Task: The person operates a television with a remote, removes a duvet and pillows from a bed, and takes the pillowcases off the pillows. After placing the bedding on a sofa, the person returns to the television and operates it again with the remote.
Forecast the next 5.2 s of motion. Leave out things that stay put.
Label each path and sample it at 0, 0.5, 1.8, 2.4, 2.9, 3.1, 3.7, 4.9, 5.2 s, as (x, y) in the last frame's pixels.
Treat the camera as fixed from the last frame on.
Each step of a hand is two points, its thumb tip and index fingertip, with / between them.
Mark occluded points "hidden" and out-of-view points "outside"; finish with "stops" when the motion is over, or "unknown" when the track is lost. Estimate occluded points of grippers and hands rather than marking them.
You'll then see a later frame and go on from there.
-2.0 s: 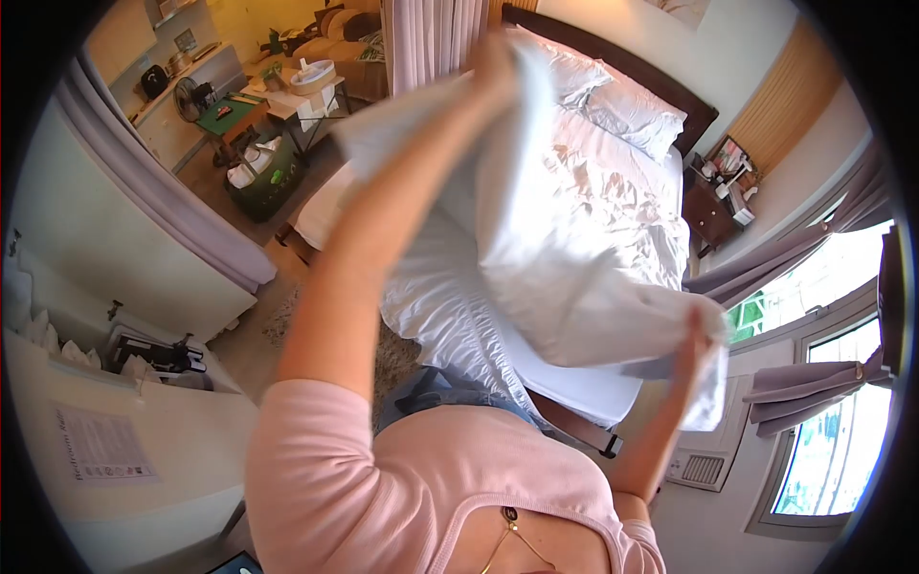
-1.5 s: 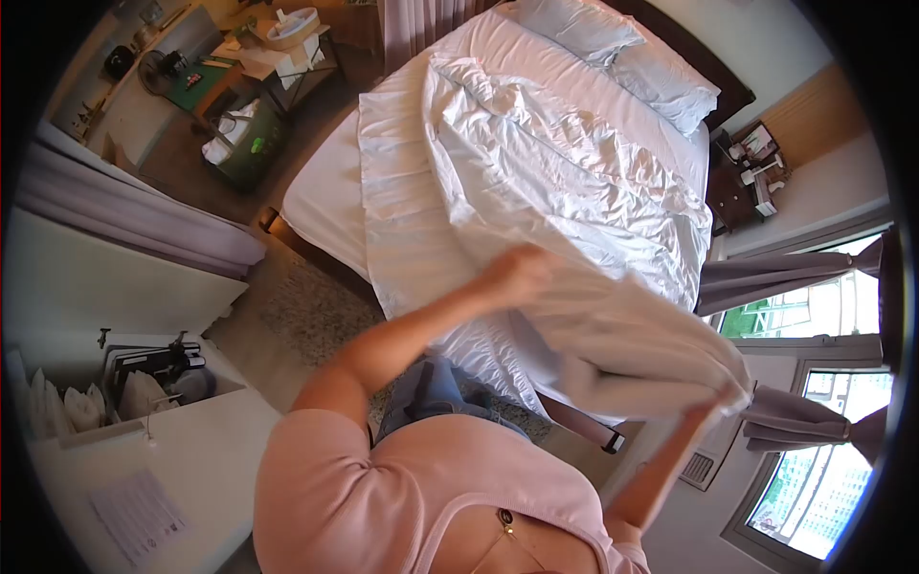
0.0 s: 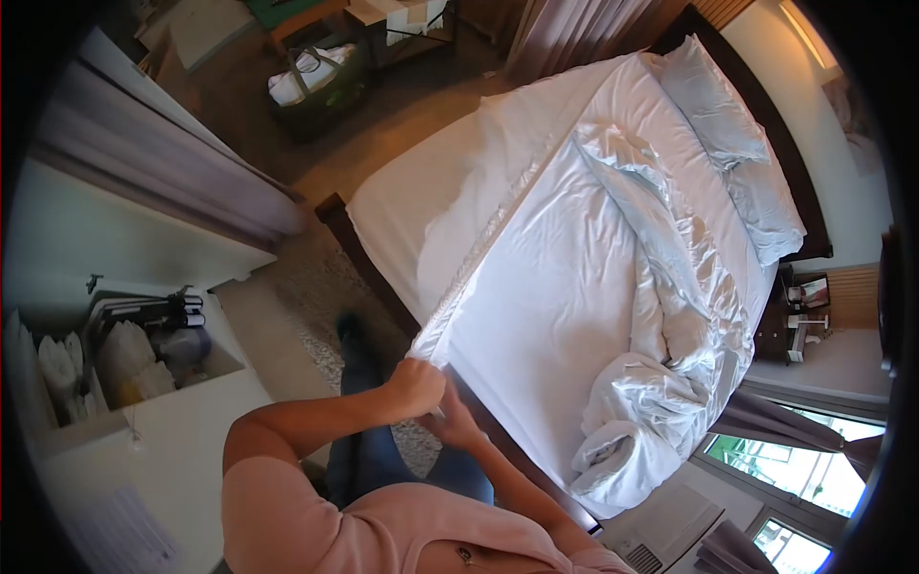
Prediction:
white duvet: (668, 323) (668, 323) (668, 323) (668, 323) (673, 341) (664, 348) (671, 365) (456, 238) (407, 342)
white ruffled bed skirt: (474, 244) (373, 171) (334, 245) (377, 310) stops
left hand: (435, 386)/(435, 376) (301, 212)/(312, 201) (317, 220)/(323, 210) (295, 237)/(300, 230) (391, 291)/(393, 287) (470, 308)/(470, 303) (630, 388)/(607, 402) (50, 402)/(50, 390) (55, 328)/(56, 318)
right hand: (420, 421)/(433, 380) (259, 290)/(266, 290) (333, 261)/(339, 261) (438, 370)/(444, 377) (625, 428)/(658, 426) (635, 431)/(645, 439) (582, 479)/(568, 436) (633, 134)/(649, 78) (450, 135)/(509, 76)

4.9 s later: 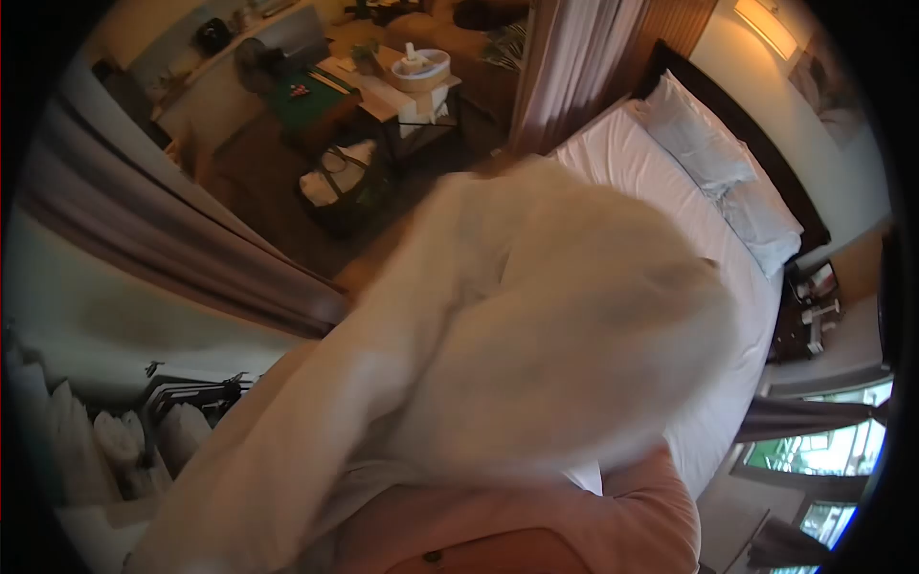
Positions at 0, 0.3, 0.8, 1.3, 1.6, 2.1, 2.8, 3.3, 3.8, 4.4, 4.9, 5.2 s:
white duvet: (503, 330) (454, 402) (478, 322) (400, 222) (388, 194) (366, 147) outside outside outside (483, 5) (480, 0) (482, 9)
left hand: (180, 485)/(175, 475) (162, 420)/(159, 410) (258, 299)/(267, 284) (316, 207)/(331, 198) (316, 157)/(325, 152) (327, 66)/(333, 66) outside outside outside outside (474, 12)/(468, 12) (486, 68)/(484, 71)
right hand: (612, 303)/(623, 261) (530, 327)/(552, 289) (595, 267)/(609, 263) (333, 184)/(343, 173) (337, 152)/(357, 121) (376, 160)/(407, 156) outside outside outside (513, 18)/(517, 22) (492, 20)/(495, 23) (501, 53)/(502, 59)

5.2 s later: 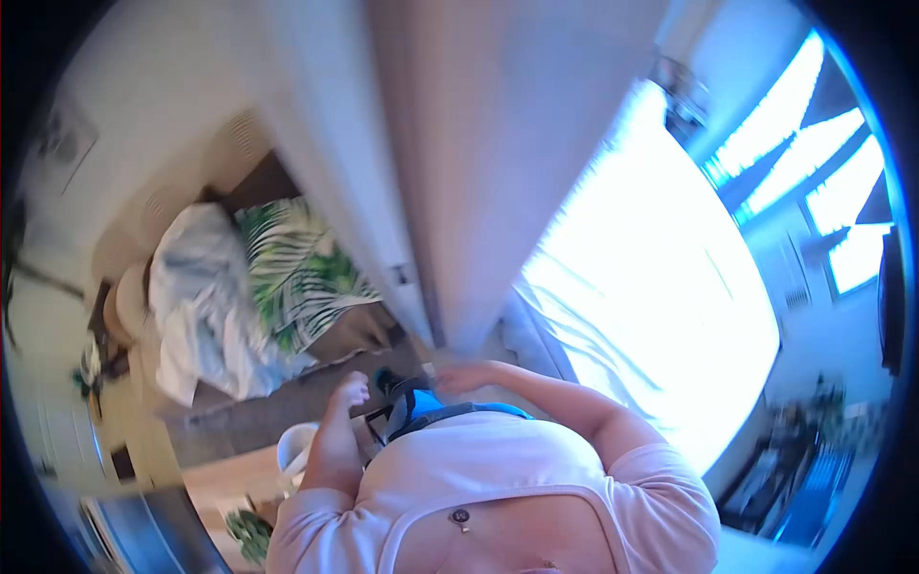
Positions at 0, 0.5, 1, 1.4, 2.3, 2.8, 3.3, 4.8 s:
white satin pillowcase: (546, 122) (546, 122) (546, 122) (559, 122) (604, 292) (607, 291) (699, 281) (598, 313)
left hand: (361, 374)/(364, 378) (543, 318)/(539, 314) (518, 154)/(508, 134) (532, 120)/(525, 107) (553, 250)/(545, 256) (604, 253)/(596, 248) (692, 249)/(697, 246) (574, 285)/(569, 282)
right hand: (439, 390)/(435, 383) (561, 352)/(554, 350) (626, 332)/(621, 337) (608, 320)/(606, 326) (622, 295)/(632, 296) (628, 310)/(632, 321) (682, 288)/(675, 286) (657, 357)/(644, 358)

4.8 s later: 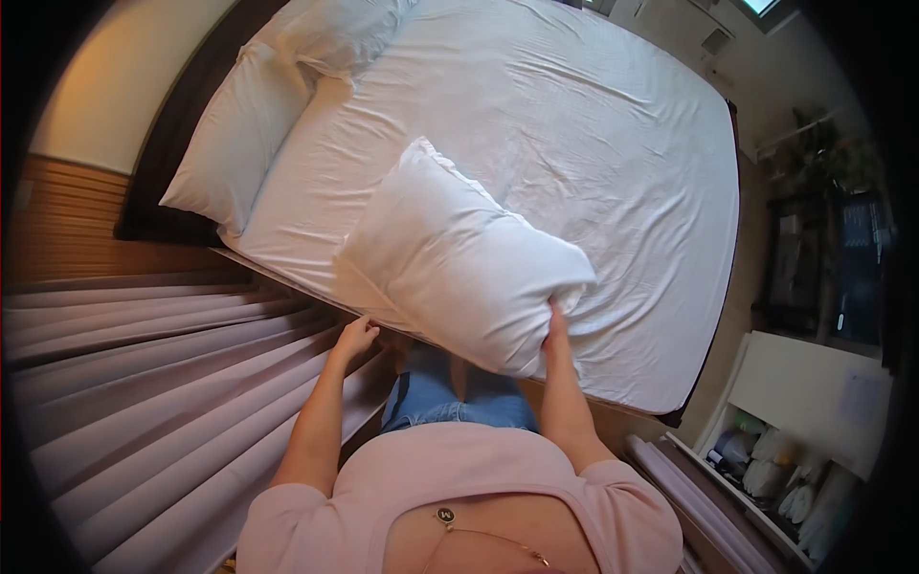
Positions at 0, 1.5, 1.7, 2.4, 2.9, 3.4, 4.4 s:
white satin pillowcase: (467, 265) (521, 342) (561, 341) (523, 360) (525, 379) (527, 324) (568, 347)
dark pillow with orange pattern: hidden (514, 337) (570, 349) (537, 280) (597, 340) (592, 382) (488, 331)
left hand: (379, 326)/(376, 320) (482, 370)/(458, 363) (473, 397)/(462, 391) (440, 211)/(438, 206) (522, 303)/(522, 278) (473, 314)/(480, 323) (390, 293)/(382, 270)
right hand: (552, 294)/(542, 296) (564, 349)/(562, 343) (640, 354)/(636, 334) (613, 382)/(631, 368) (587, 388)/(600, 355) (542, 388)/(542, 356) (539, 358)/(569, 309)

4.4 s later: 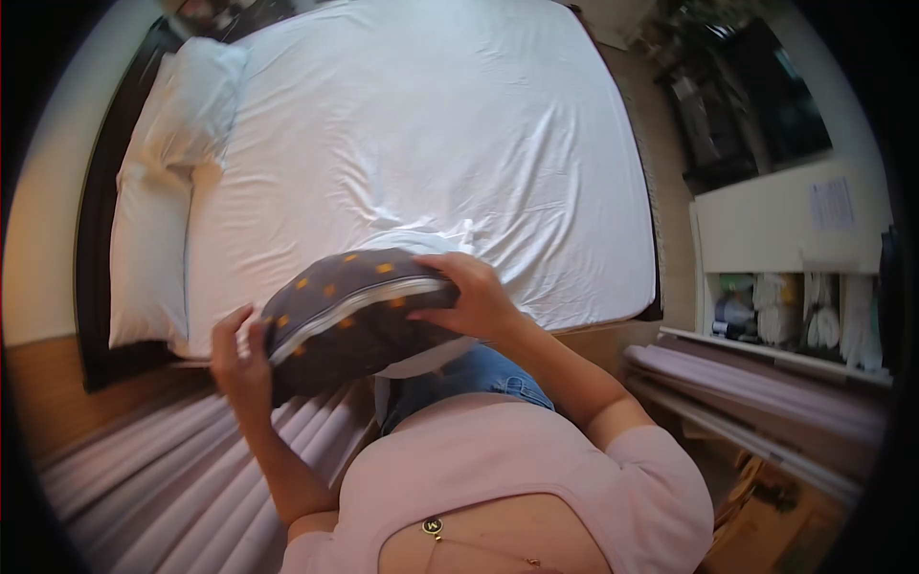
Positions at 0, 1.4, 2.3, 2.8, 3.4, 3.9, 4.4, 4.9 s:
white satin pillowcase: (424, 294) (332, 334) (330, 311) (359, 292) (383, 281) (424, 294) (404, 282) (352, 329)
dark pillow with orange pattern: (356, 316) (213, 360) (221, 352) (236, 364) (250, 375) (315, 357) (335, 328) (244, 291)
left hand: (263, 323)/(252, 308) (166, 367)/(167, 357) (151, 384)/(155, 366) (158, 439)/(135, 432) (212, 369)/(222, 357) (273, 332)/(265, 334) (323, 334)/(314, 336) (248, 323)/(231, 290)
right hand: (422, 318)/(424, 260) (413, 337)/(405, 309) (463, 310)/(460, 290) (482, 295)/(469, 252) (506, 214)/(498, 210) (506, 243)/(510, 239) (395, 306)/(386, 303) (376, 296)/(375, 269)

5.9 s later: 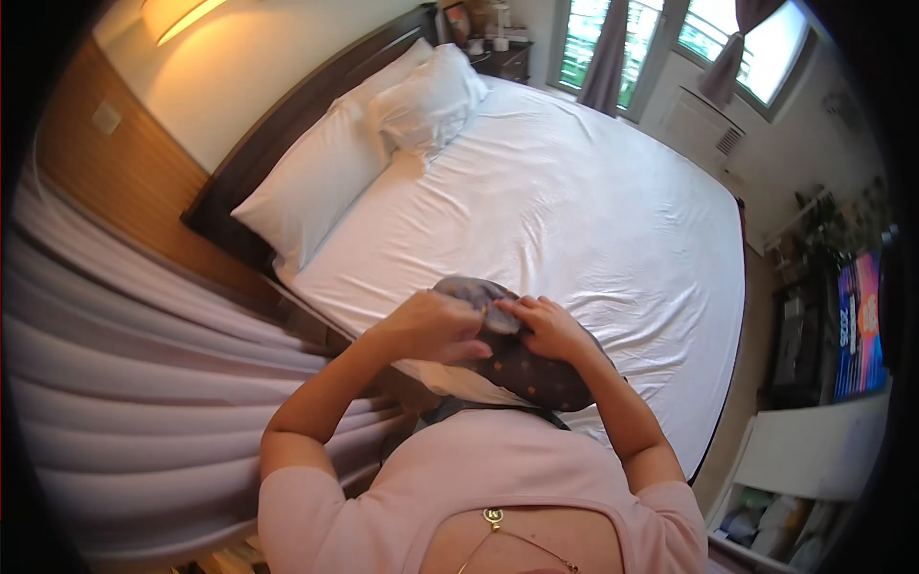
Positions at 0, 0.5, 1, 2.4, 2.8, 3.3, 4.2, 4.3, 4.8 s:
white satin pillowcase: (459, 380) (503, 345) (491, 357) (488, 326) (535, 361) (491, 347) (565, 266) (548, 280) (534, 324)
dark pillow with orange pattern: (524, 352) (553, 307) (536, 316) (571, 316) hidden hidden hidden hidden hidden
left hand: (477, 356)/(461, 340) (478, 329)/(494, 319) (458, 346)/(463, 328) (544, 311)/(554, 296) (527, 318)/(534, 320) (441, 287)/(440, 292) (473, 147)/(474, 162) (470, 148)/(458, 151) (477, 360)/(472, 365)
right hand: (526, 328)/(509, 298) (566, 286)/(562, 256) (558, 305)/(545, 269) (535, 335)/(540, 331) (599, 310)/(603, 313) (552, 345)/(543, 333) (704, 213)/(714, 212) (698, 228)/(704, 229) (581, 400)/(572, 408)

